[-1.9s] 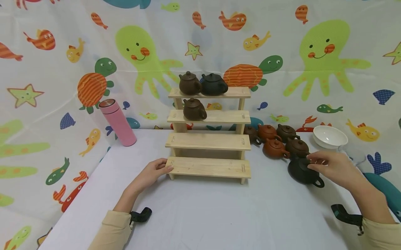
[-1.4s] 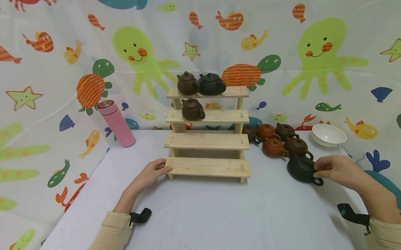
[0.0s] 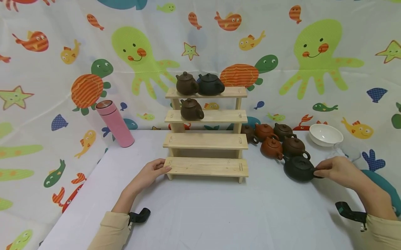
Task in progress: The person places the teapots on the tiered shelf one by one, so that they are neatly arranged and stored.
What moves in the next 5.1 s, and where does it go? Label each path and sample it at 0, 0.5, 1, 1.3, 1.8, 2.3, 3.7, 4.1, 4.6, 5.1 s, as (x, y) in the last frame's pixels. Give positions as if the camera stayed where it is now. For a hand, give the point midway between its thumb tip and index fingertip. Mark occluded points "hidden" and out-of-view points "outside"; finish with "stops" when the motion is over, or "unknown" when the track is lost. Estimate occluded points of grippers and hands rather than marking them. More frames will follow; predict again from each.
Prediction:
black clay teapot: (299, 168) (297, 166) (291, 160) (287, 153) (276, 142) (266, 129) (226, 114) (217, 112) stops
right hand: (312, 174) (310, 168) (305, 162) (302, 156) (291, 145) (280, 133) (236, 116) (225, 117) (220, 120) (227, 123)

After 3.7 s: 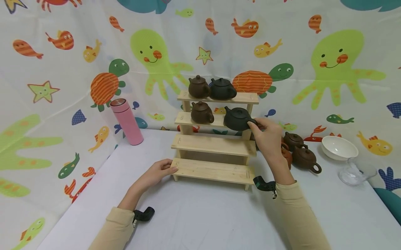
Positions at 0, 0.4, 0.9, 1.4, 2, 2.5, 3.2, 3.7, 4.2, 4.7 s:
black clay teapot: (237, 119) (228, 117) stops
right hand: (247, 122) (235, 123) (231, 125) (237, 128) (248, 136) (260, 144) (282, 155) (283, 166) (284, 168) (289, 159)

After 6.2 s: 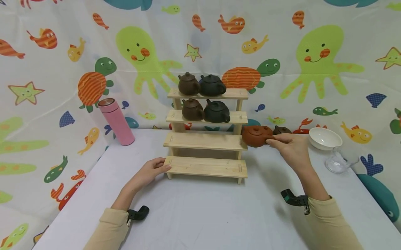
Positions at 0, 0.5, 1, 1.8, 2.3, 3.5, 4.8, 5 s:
red-orange clay teapot: (254, 136) (240, 137) (227, 137) (208, 137) (197, 136) (185, 134) stops
right hand: (265, 140) (250, 140) (237, 139) (216, 140) (202, 139) (188, 139) (203, 142) (209, 141)

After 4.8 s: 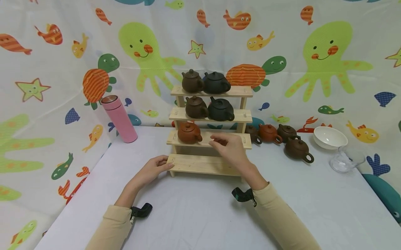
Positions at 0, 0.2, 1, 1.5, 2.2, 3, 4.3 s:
right hand: (206, 140) (213, 139) (239, 133) (250, 131) (258, 136) (254, 142) (256, 138)

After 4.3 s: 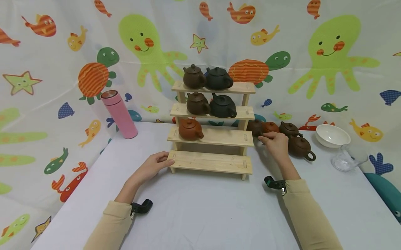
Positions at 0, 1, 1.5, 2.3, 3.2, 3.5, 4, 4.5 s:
dark brown clay teapot: (256, 128) (265, 115) (263, 110) (243, 115) (223, 136) (220, 136) (214, 132) (214, 131)
right hand: (258, 136) (267, 124) (270, 120) (255, 128) (234, 141) (231, 141) (225, 140) (223, 138)

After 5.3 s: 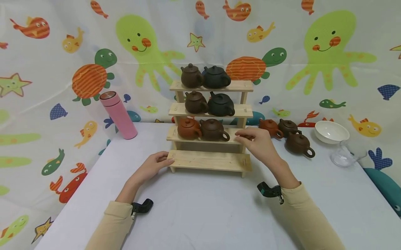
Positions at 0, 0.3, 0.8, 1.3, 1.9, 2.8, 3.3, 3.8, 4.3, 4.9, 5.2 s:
dark brown clay teapot: (297, 144) (297, 144) (297, 144) (297, 144) (297, 144) (297, 144) (298, 136) (291, 130) (283, 130) (261, 139) (249, 148)
right hand: (232, 137) (251, 136) (277, 140) (299, 144) (308, 150) (304, 154) (305, 147) (299, 142) (290, 142) (272, 150) (262, 157)

